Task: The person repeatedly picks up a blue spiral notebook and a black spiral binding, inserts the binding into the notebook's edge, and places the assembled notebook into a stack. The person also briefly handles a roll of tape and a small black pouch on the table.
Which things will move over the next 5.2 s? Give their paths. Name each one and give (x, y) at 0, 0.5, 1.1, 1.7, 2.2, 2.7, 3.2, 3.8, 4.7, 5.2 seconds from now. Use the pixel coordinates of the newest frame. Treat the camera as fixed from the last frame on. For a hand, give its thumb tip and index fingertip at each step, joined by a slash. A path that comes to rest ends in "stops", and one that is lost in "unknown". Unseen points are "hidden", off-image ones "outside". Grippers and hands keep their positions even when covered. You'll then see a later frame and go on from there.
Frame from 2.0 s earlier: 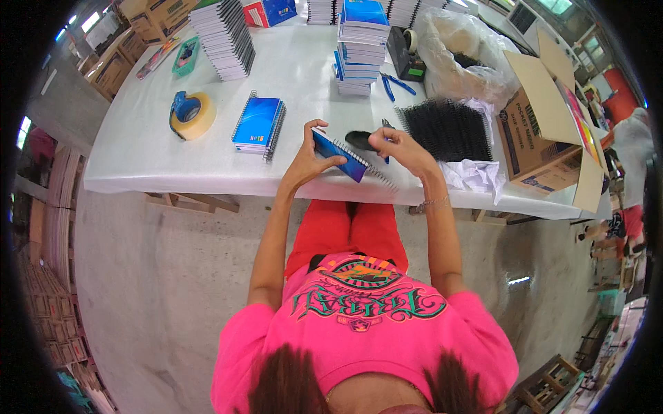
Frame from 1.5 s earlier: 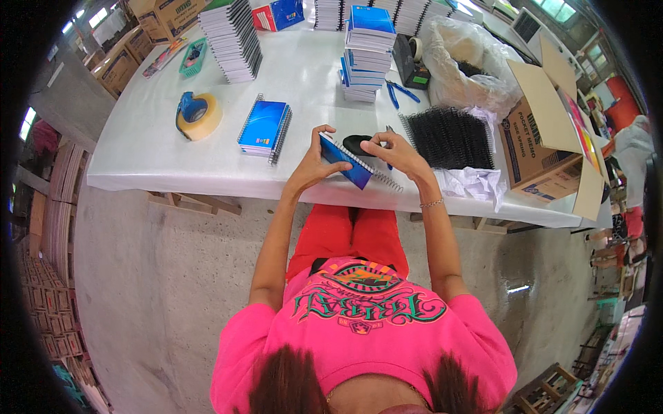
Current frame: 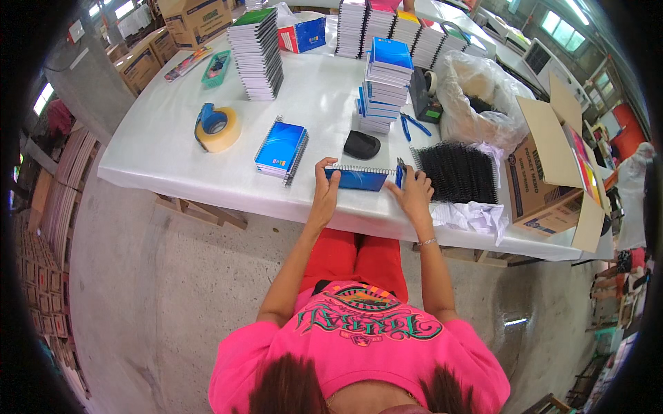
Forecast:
blue spiral notebook: (357, 178) (358, 181) (357, 180) (359, 178) (358, 177) (312, 143) (271, 139) (285, 148) stops
blue-handled cutting pliers: (401, 174) (421, 174) (356, 191) (338, 203) (339, 205) (385, 173) (391, 173) stops
left hand: (338, 172)/(332, 160) (339, 172)/(335, 167) (341, 177)/(340, 170) (336, 178)/(338, 172) (334, 180)/(336, 173) (289, 143)/(290, 139) (288, 107)/(301, 109) (295, 134)/(297, 119) (298, 135)/(299, 119) (357, 145)/(361, 119)
right hand: (391, 182)/(408, 164) (413, 175)/(431, 158) (352, 207)/(365, 176) (337, 220)/(345, 189) (339, 218)/(343, 192) (381, 184)/(385, 165) (388, 181)/(394, 165) (387, 182)/(394, 165) (406, 133)/(412, 123) (412, 58)/(413, 61)

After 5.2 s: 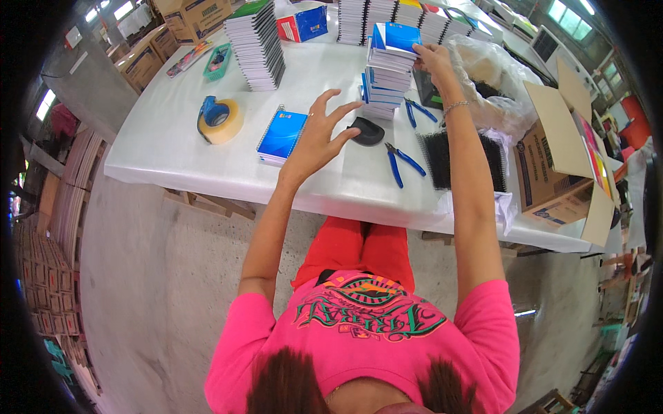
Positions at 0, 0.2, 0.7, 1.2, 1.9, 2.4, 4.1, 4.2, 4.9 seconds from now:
blue spiral notebook: (398, 38) (407, 35) (365, 164) (361, 166) (360, 166) (359, 166) (360, 168) (360, 167) (369, 165)
black spiral binding coil: hidden hidden hidden hidden hidden (506, 173) (413, 183) (414, 183) (402, 185)
left hand: (357, 133)/(360, 106) (384, 122)/(389, 91) (349, 165)/(365, 148) (359, 172)/(367, 156) (389, 175)/(370, 161) (388, 175)/(375, 165) (375, 172)/(372, 162) (375, 172)/(373, 161) (368, 162)/(364, 138)
right hand: (412, 43)/(413, 47) (420, 51)/(423, 44) (392, 158)/(394, 139) (492, 172)/(497, 168) (491, 177)/(497, 174) (506, 173)/(510, 172) (384, 177)/(389, 169) (383, 177)/(390, 168) (394, 168)/(399, 167)

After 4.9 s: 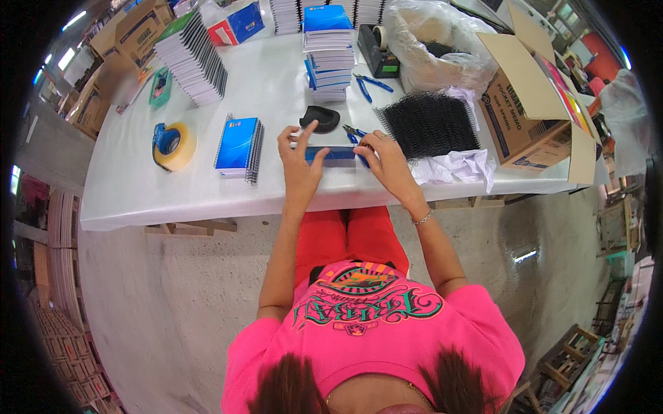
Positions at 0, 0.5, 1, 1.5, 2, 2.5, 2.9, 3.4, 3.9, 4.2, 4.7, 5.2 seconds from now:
blue spiral notebook: (329, 154) (303, 156) (305, 161) (307, 161) (310, 163) (313, 164) (314, 164) (318, 162) (320, 166) (321, 161) (322, 163) (317, 155)
small black pouch: (320, 119) (320, 119) (326, 128) (346, 150) (341, 157) (347, 152) (352, 147) (336, 150) (338, 153) (332, 143) (322, 143) (313, 135)
black spiral binding coil: (371, 165) (361, 168) (359, 171) (359, 184) (364, 175) (349, 174) (351, 168) (337, 164) (336, 166) (331, 157) (328, 159) (316, 148)
left hand: (329, 150)/(319, 126) (302, 153)/(289, 145) (315, 166)/(288, 147) (323, 169)/(294, 146) (323, 169)/(295, 146) (325, 171)/(296, 145) (326, 169)/(288, 130) (326, 168)/(295, 133) (327, 173)/(301, 137) (328, 167)/(299, 132) (326, 168)/(302, 136) (296, 155)/(293, 149)
right hand: (358, 149)/(363, 148) (359, 149)/(357, 131) (324, 146)/(331, 138) (361, 147)/(358, 144) (351, 167)/(353, 160) (358, 159)/(357, 156) (354, 154)/(352, 154) (347, 148)/(343, 151) (345, 155)/(342, 153) (333, 149)/(336, 146) (325, 148)/(326, 141) (354, 137)/(361, 116)

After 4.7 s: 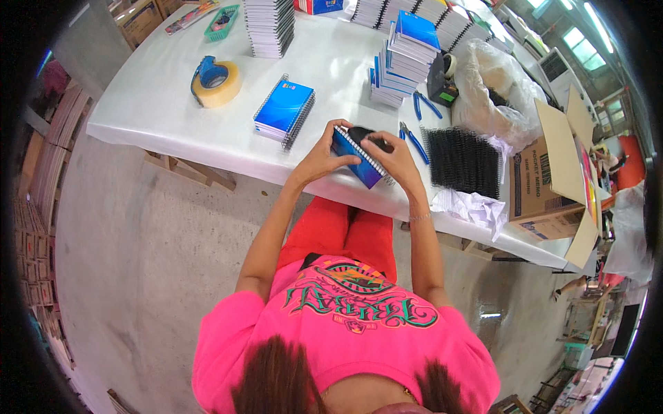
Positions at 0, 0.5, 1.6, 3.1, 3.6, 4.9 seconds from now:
blue spiral notebook: (358, 157) (357, 148) (358, 145) (285, 105) stops
blue spiral notebook: (418, 30) (418, 30) (418, 30) (418, 30) (415, 28) (362, 156)
blue-handled cutting pliers: (411, 141) (404, 138) (336, 169) (407, 150) stops
black spiral binding coil: (366, 156) (359, 141) (360, 134) (269, 94) stops
left hand: (361, 163)/(349, 125) (338, 140)/(336, 133) (332, 145)/(334, 135) (260, 110)/(254, 110) (256, 109)/(244, 105) (345, 159)/(363, 145)
right hand: (366, 145)/(369, 139) (392, 145)/(406, 129) (332, 180)/(339, 153) (410, 126)/(422, 111) (428, 37)/(428, 46) (496, 180)/(504, 184)

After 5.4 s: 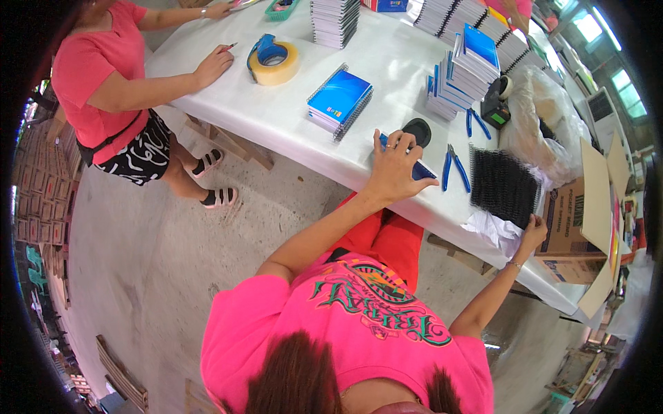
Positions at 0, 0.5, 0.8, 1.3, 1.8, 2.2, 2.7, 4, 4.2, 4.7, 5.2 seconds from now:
blue spiral notebook: (410, 161) (406, 158) (405, 160) (407, 159) (411, 156) (411, 158) (410, 157) (399, 160) (389, 155) (402, 162) (395, 158)
small black pouch: (416, 132) (416, 132) (416, 132) (416, 132) (416, 132) (416, 132) (416, 132) (416, 136) (420, 134) (481, 133) (566, 126)
black spiral binding coil: (539, 205) (541, 208) (475, 205) (453, 190) (451, 187) (446, 183) (443, 176) (442, 190) (438, 187) (442, 204) (452, 190)
left hand: (433, 184)/(417, 159) (430, 178)/(415, 156) (428, 179)/(414, 159) (428, 180)/(418, 156) (437, 180)/(423, 155) (434, 177)/(424, 155) (432, 176)/(423, 156) (399, 168)/(387, 138) (390, 161)/(377, 133) (408, 170)/(393, 138) (404, 164)/(382, 134)
right hand: (533, 215)/(535, 215) (547, 211)/(549, 208) (474, 187)/(479, 178) (445, 184)/(448, 175) (448, 180)/(448, 177) (442, 176)/(445, 175) (442, 172)/(443, 170) (412, 156)/(418, 131) (413, 143)/(422, 132) (503, 145)/(478, 127) (578, 167)/(568, 125)

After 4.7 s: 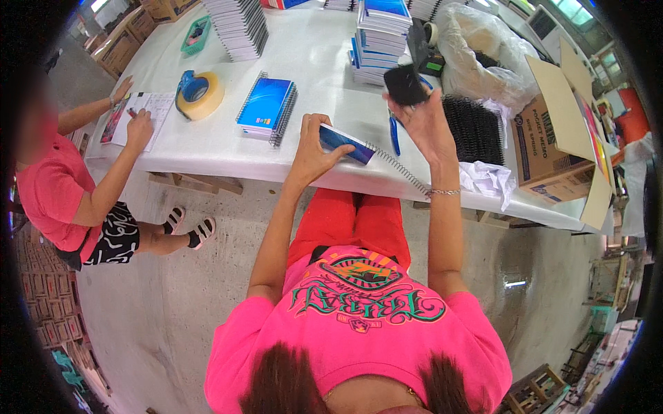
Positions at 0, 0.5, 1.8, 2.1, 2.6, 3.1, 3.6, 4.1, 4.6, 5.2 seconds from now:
small black pouch: (406, 85) (486, 41) (439, 70) (445, 71) (443, 71) (437, 72) (433, 69) (418, 105) (403, 126) (384, 136)
black spiral binding coil: (400, 169) (404, 152) (390, 141) (389, 140) (394, 142) (401, 143) (391, 142) (395, 151) (396, 159) (396, 160)
left hand: (353, 149)/(328, 124) (347, 145)/(316, 124) (420, 172)/(428, 155) (418, 164)/(424, 149) (417, 161)/(422, 150) (417, 163)/(422, 153) (419, 168)/(423, 157) (351, 137)/(346, 113) (330, 144)/(339, 125) (339, 128)/(342, 115)
right hand: (436, 88)/(405, 81) (521, 79)/(494, 41) (469, 87)/(442, 62) (473, 91)/(447, 63) (471, 91)/(447, 62) (465, 86)/(439, 62) (463, 84)/(436, 62) (448, 107)/(423, 92) (428, 129)/(408, 113) (408, 134)/(386, 127)

